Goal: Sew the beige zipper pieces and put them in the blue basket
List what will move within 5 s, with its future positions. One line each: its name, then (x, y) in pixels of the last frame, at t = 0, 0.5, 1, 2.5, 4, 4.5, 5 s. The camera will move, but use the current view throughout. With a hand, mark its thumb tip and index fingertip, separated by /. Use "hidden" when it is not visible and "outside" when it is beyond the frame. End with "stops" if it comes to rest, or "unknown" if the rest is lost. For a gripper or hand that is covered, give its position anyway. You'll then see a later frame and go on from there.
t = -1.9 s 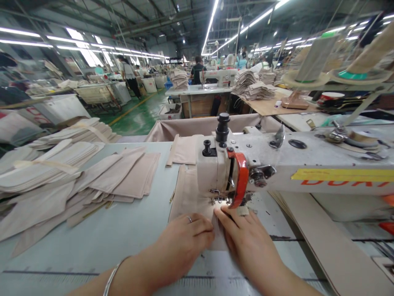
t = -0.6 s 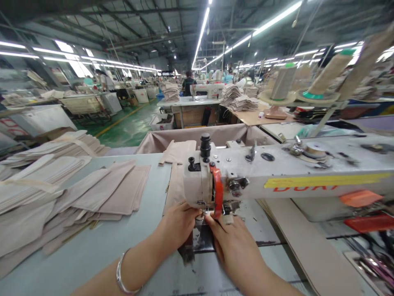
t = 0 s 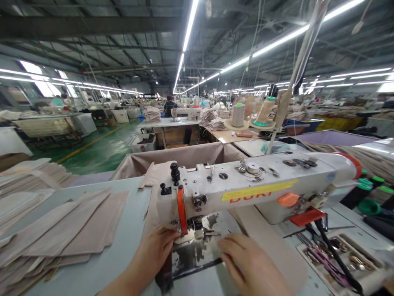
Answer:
beige zipper panel: (151, 212) (147, 197) (152, 170) hidden hidden hidden hidden
beige rounded fabric strip: (268, 238) (261, 229) (258, 231) (267, 249) (254, 253) (223, 290) (190, 295)
left hand: (173, 236)/(184, 235) (179, 203)/(181, 196) unknown
right hand: (227, 254)/(218, 244) (266, 245)/(267, 223) (265, 242)/(263, 224) (274, 229)/(261, 230) (264, 222)/(261, 226) (239, 289)/(231, 255) (206, 282)/(201, 256)

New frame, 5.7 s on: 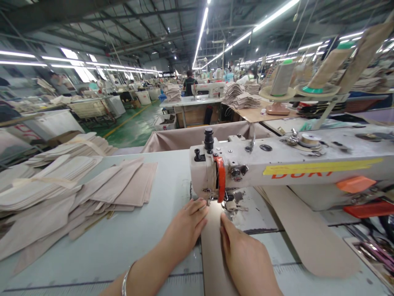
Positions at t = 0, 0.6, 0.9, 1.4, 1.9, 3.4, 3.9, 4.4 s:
beige rounded fabric strip: (214, 251) (211, 239) (211, 242) (216, 249) (225, 260) (226, 257) (224, 250) (221, 242)
beige zipper panel: (117, 181) (106, 179) (90, 180) (156, 247) (190, 259) (190, 239) (189, 223) (189, 210)
left hand: (204, 219)/(212, 209) (129, 189)/(132, 183) (111, 188)/(118, 184) (172, 203)/(168, 198) (204, 212)/(205, 211) unknown
right hand: (231, 236)/(223, 215) (228, 235)/(222, 220) (231, 237)/(216, 222) (227, 228)/(210, 216) (224, 228)/(212, 211) (225, 229)/(212, 215) stops

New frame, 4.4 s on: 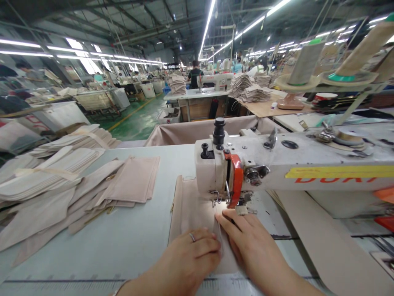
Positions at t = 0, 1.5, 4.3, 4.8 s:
beige rounded fabric strip: (227, 247) (212, 208) (200, 163) (195, 145)
beige zipper panel: (193, 214) (186, 178) (182, 163) (184, 143)
left hand: (214, 262)/(227, 261) (204, 206)/(213, 207) (184, 182)/(190, 179) (169, 176)/(168, 166)
right hand: (231, 231)/(217, 217) (230, 225)/(217, 208) unknown

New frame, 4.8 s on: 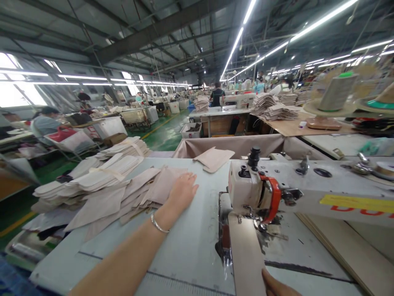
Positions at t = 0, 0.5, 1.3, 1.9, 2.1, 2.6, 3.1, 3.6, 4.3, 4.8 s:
beige rounded fabric strip: hidden (248, 269) (261, 289) (261, 287) (262, 288) (263, 288) (261, 283) (258, 274) (243, 237) (239, 224)
beige zipper panel: (166, 183) (170, 190) (224, 273) (226, 269) (226, 269) (229, 268) (223, 247) (224, 231) (218, 202) (216, 191)
left hand: (197, 186)/(195, 177) (183, 189)/(183, 189) (232, 225)/(234, 226) (236, 217)/(238, 221) (236, 219)/(239, 221) (237, 233)/(246, 230) outside (246, 289)/(253, 291) (238, 239)/(246, 240) (233, 220)/(240, 223)

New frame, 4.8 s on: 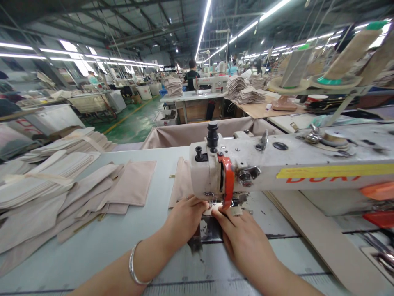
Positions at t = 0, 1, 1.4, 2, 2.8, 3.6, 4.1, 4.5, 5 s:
beige zipper panel: (183, 181) (179, 170) (179, 142) hidden hidden hidden hidden hidden hidden
beige rounded fabric strip: (320, 240) (314, 218) (316, 216) (221, 257) (218, 254) (215, 252) (222, 262) (227, 269) (228, 267)
beige zipper panel: (134, 183) (134, 183) (134, 183) (134, 183) (134, 183) (133, 180) (176, 245) (185, 264) (192, 259)
left hand: (203, 208)/(211, 208) (201, 195)/(203, 196) (190, 205)/(193, 193) (208, 234)/(217, 226) (209, 227)/(216, 217) (132, 197)/(142, 189) (175, 204)/(173, 197) (198, 212)/(204, 211) (206, 208)/(209, 211)
right hand: (224, 226)/(213, 210) (312, 232)/(327, 212) (321, 230)/(332, 209) unknown

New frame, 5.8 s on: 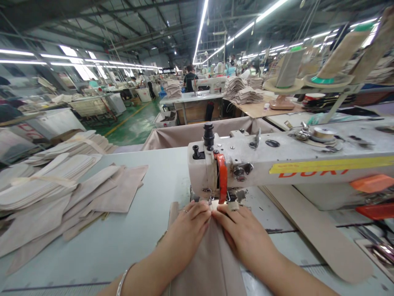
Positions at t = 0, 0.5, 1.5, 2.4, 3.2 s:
beige rounded fabric strip: (230, 261) (230, 260) (224, 243) (212, 211) (209, 206)
beige zipper panel: (196, 257) (193, 244) (190, 213) (183, 183) (183, 181)
left hand: (209, 221)/(217, 217) (212, 255)/(219, 239) (210, 253)/(219, 248) (207, 210)/(212, 210) (203, 202)/(209, 205)

